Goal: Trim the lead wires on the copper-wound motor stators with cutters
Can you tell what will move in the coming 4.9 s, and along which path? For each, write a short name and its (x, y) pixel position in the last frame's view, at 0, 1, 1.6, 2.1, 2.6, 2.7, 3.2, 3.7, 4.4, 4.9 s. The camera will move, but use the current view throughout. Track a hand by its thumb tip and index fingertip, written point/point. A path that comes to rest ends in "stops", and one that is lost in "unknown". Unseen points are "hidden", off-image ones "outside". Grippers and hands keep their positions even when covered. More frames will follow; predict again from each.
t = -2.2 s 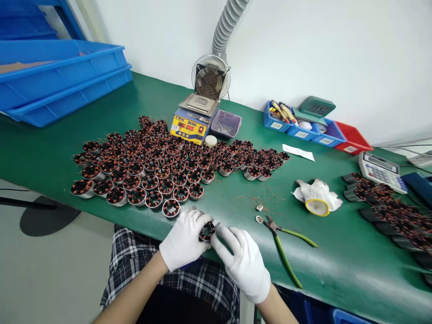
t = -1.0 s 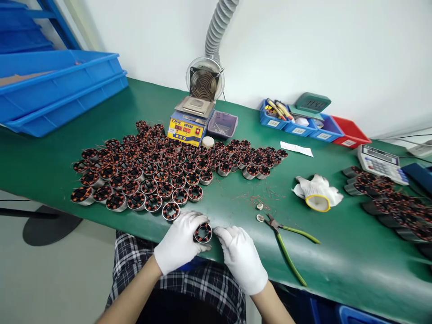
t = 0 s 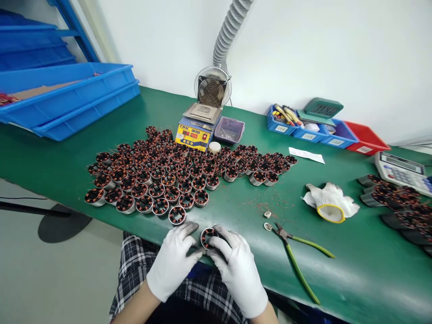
copper-wound motor stator: (209, 238) (210, 240) (215, 244) (218, 244) (219, 244) (210, 240) (216, 243) (220, 254) (220, 260) (214, 248)
left hand: (196, 246)/(197, 241) (200, 264)/(193, 225) (228, 260)/(224, 224) (219, 246)/(221, 248) (215, 244)/(224, 236) (214, 251)/(220, 224) (223, 258)/(224, 232) (226, 272)/(237, 264) (222, 266)/(231, 244) (210, 253)/(222, 236)
right hand: (211, 246)/(208, 239) (231, 254)/(228, 240) (229, 259)/(220, 227) (236, 244)/(233, 253) (228, 249)/(221, 245) (227, 248)/(220, 242) (239, 247)/(228, 246) (245, 255)/(240, 260) (242, 255)/(238, 259) (225, 246)/(224, 250)

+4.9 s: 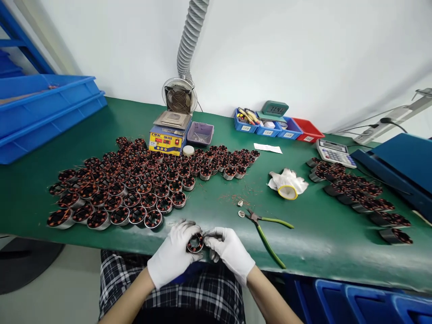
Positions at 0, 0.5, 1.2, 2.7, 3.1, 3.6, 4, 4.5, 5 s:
copper-wound motor stator: (195, 243) (195, 242) (202, 242) hidden hidden hidden (193, 240) (247, 247) (354, 215)
green-handled cutters: (261, 225) (262, 226) (265, 236) (228, 265) (226, 266) (222, 264) (240, 262) (338, 269) (299, 241)
left hand: (192, 249)/(200, 231) (198, 249)/(205, 228) (204, 237)/(206, 240) (205, 240)/(207, 241) (205, 239)/(208, 241) (204, 239)/(206, 241) (200, 244)/(201, 236) (237, 252)/(246, 252) (285, 294)/(285, 253)
right hand: (203, 238)/(203, 242) (264, 223)/(268, 216) (261, 223)/(273, 223) (225, 278)/(219, 267) (222, 276)/(216, 264) (217, 265)/(216, 258) (239, 268)/(231, 259) (322, 258)/(319, 251) (292, 235)/(292, 230)

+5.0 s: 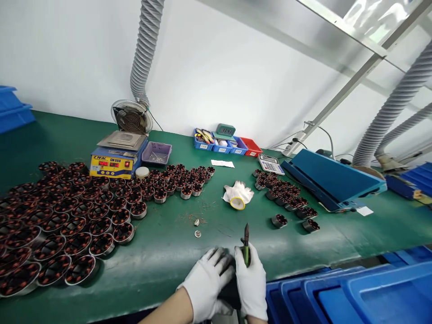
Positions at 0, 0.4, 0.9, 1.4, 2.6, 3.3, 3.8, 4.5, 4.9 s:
copper-wound motor stator: (124, 233) (124, 233) (124, 233) (124, 233) (147, 256) (153, 272) (149, 272) (152, 273) (146, 273)
green-handled cutters: (246, 250) (251, 230) (262, 229) stops
small round metal piece: (197, 222) (190, 212) (185, 201) stops
small round metal piece: (198, 234) (184, 218) (179, 204) stops
copper wire clippings: (191, 218) (191, 218) (191, 218) (197, 197) stops
left hand: (236, 313)/(236, 266) (215, 246)/(212, 222) (202, 243)/(208, 229) (189, 226)/(177, 209) (148, 265)/(148, 250) (159, 282)/(154, 252) (157, 282)/(150, 243) (159, 281)/(154, 259) (163, 308)/(148, 248)
right hand: (238, 246)/(240, 240) (247, 232)/(255, 231) (227, 222)/(236, 215) (215, 189)/(215, 184) (168, 251)/(168, 243) (188, 238)/(191, 237) (146, 262)/(149, 258) (167, 262)/(165, 268) (176, 280)/(165, 273)

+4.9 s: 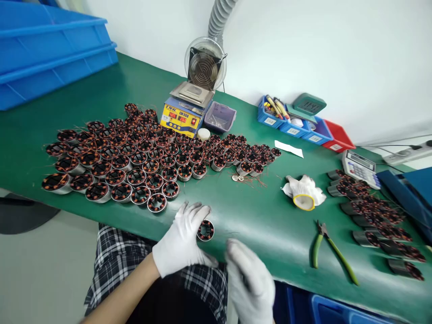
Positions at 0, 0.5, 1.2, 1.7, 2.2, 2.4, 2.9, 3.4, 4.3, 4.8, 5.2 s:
copper-wound motor stator: (205, 230) (215, 239) (214, 231) (206, 233) (211, 238) (208, 239) (212, 254) (206, 254) (191, 225) (200, 223) (201, 227)
green-handled cutters: (325, 241) (325, 241) (325, 241) (325, 241) (325, 241) (325, 241) (325, 241) (325, 241) (325, 241) (312, 239) (288, 234)
left hand: (216, 264)/(210, 210) (225, 261)/(226, 213) (214, 233)/(215, 237) (210, 246)/(219, 220) (218, 253)/(217, 222) (216, 252)/(217, 236) (211, 256)/(226, 234) (203, 252)/(220, 237) (190, 235)/(200, 215) (206, 225)/(208, 226) (207, 225)/(207, 228)
right hand: (237, 251)/(229, 241) (220, 249)/(214, 221) (247, 229)/(245, 237) (222, 237)/(215, 233) (235, 242)/(223, 241) (229, 244)/(227, 254) (230, 249)/(228, 260) (225, 243)/(224, 253) (266, 224)/(261, 223) (307, 225)/(317, 237) (286, 225)/(296, 232)

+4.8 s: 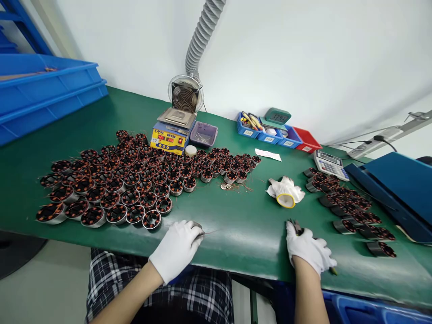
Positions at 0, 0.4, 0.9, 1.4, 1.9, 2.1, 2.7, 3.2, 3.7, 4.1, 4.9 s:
copper-wound motor stator: (195, 234) (196, 238) hidden hidden hidden hidden hidden hidden hidden (186, 236) (331, 210)
green-handled cutters: (300, 235) (279, 234) (229, 261) (219, 264) (220, 262) (220, 263) (219, 263) (219, 263) (217, 260) (235, 242) (288, 235)
left hand: (200, 235)/(202, 236) (201, 235)/(202, 238) (201, 236)/(202, 240) (201, 237)/(204, 239) (200, 237)/(204, 239) (199, 237)/(204, 240) (197, 238)/(203, 239) (195, 238)/(203, 238) (196, 237)/(203, 238) (191, 233)/(194, 224) (258, 273)/(263, 247)
right hand: (291, 222)/(304, 233) (274, 225)/(285, 231) (224, 261)/(219, 258) (211, 261)/(210, 268) (212, 262)/(211, 268) (211, 262)/(210, 268) (210, 260)/(213, 267) (210, 260)/(211, 267) (205, 253)/(206, 258) (230, 229)/(227, 234) (277, 234)/(268, 232)

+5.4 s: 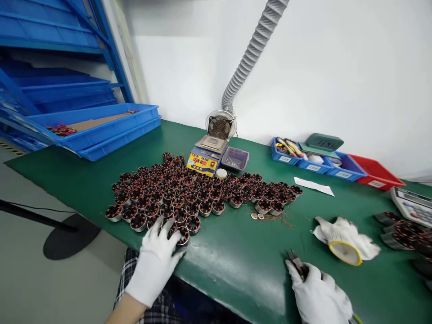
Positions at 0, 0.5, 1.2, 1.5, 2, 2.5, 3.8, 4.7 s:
copper-wound motor stator: (180, 236) (228, 272) (227, 275) (226, 276) (225, 271) (225, 275) (224, 270) (225, 270)
left hand: (179, 243)/(181, 237) (216, 284)/(223, 247) (229, 288)/(229, 251) (236, 294)/(227, 261) (229, 289)/(236, 251) (231, 291)/(229, 257) (224, 283)/(230, 273) (223, 280)/(228, 276)
right hand: (292, 263)/(306, 267) (232, 272)/(229, 258) (231, 263)/(233, 266) (265, 262)/(266, 266) (228, 264)/(229, 263) (277, 259)/(275, 249) (232, 264)/(233, 269) (238, 275)/(233, 264)

